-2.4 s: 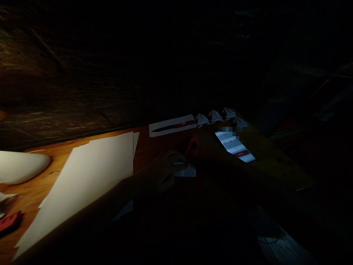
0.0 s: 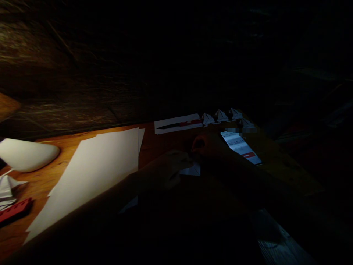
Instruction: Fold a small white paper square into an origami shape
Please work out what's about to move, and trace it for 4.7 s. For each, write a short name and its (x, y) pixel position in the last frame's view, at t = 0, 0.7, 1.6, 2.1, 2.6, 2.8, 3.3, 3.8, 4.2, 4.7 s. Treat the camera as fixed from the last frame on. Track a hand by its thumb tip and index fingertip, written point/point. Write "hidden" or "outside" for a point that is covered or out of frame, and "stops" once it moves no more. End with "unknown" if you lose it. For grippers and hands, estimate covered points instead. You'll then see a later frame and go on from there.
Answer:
right hand: (194, 150)/(193, 149) (195, 150)/(192, 149) (197, 160)/(191, 150) stops

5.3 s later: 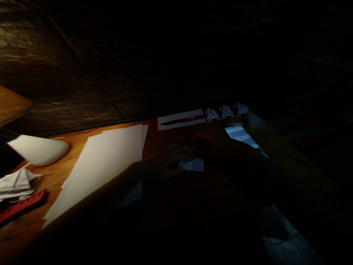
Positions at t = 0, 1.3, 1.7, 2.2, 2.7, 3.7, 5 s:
small folded white paper: (193, 164) (187, 158) (181, 163) (182, 166) (185, 164) stops
left hand: (184, 168)/(197, 161) (180, 153)/(189, 148) (177, 149)/(184, 150) (177, 147)/(182, 147) (182, 156)/(187, 158) (183, 160)/(186, 158) (180, 163)/(188, 159)
right hand: (198, 155)/(192, 144) (196, 143)/(194, 142) (195, 165)/(188, 153) (193, 166)/(186, 168) (195, 163)/(191, 157) (199, 158)/(194, 156) (198, 160)/(196, 158)

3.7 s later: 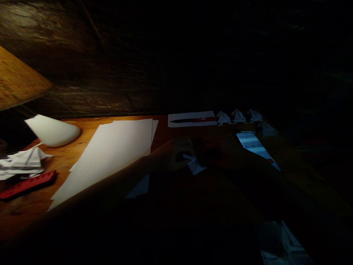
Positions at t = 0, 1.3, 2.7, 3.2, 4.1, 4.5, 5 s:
left hand: (192, 160)/(195, 158) (188, 162)/(196, 159) (185, 162)/(191, 158) (188, 162)/(200, 158) (189, 163)/(202, 163) (193, 168)/(205, 163) (191, 168)/(205, 162)
right hand: (207, 160)/(203, 157) (206, 162)/(204, 160) (209, 164)/(198, 162) (207, 164)/(199, 159) (211, 151)/(209, 154) (209, 150)/(208, 152) (210, 154)/(206, 154)

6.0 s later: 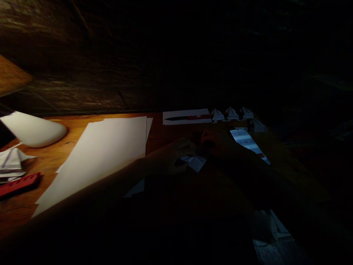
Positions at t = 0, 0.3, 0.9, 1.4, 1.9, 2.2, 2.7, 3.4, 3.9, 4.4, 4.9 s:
small folded white paper: (195, 160) (196, 161) (198, 162) (204, 166) stops
left hand: (188, 164)/(198, 159) (187, 164)/(197, 160) (189, 164)/(204, 160) (195, 175)/(204, 166) (196, 176)/(204, 168) (195, 175)/(203, 167) stops
right hand: (203, 148)/(202, 149) (203, 149)/(202, 149) (204, 150)/(202, 150) (206, 154)/(206, 153) (206, 152)/(207, 151) (205, 152)/(207, 151) (205, 151)/(206, 151) (207, 152)/(208, 151) (205, 152)/(209, 151) (206, 152)/(209, 151) (207, 152)/(205, 149)

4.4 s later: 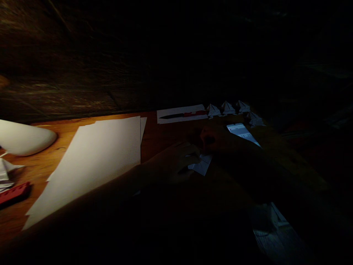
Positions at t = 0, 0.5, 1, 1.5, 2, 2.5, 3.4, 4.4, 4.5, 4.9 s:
right hand: (203, 149)/(206, 148) (204, 150)/(202, 146) (202, 149)/(195, 138) (203, 148)/(194, 137) (204, 147)/(194, 136) (201, 150)/(193, 139) stops

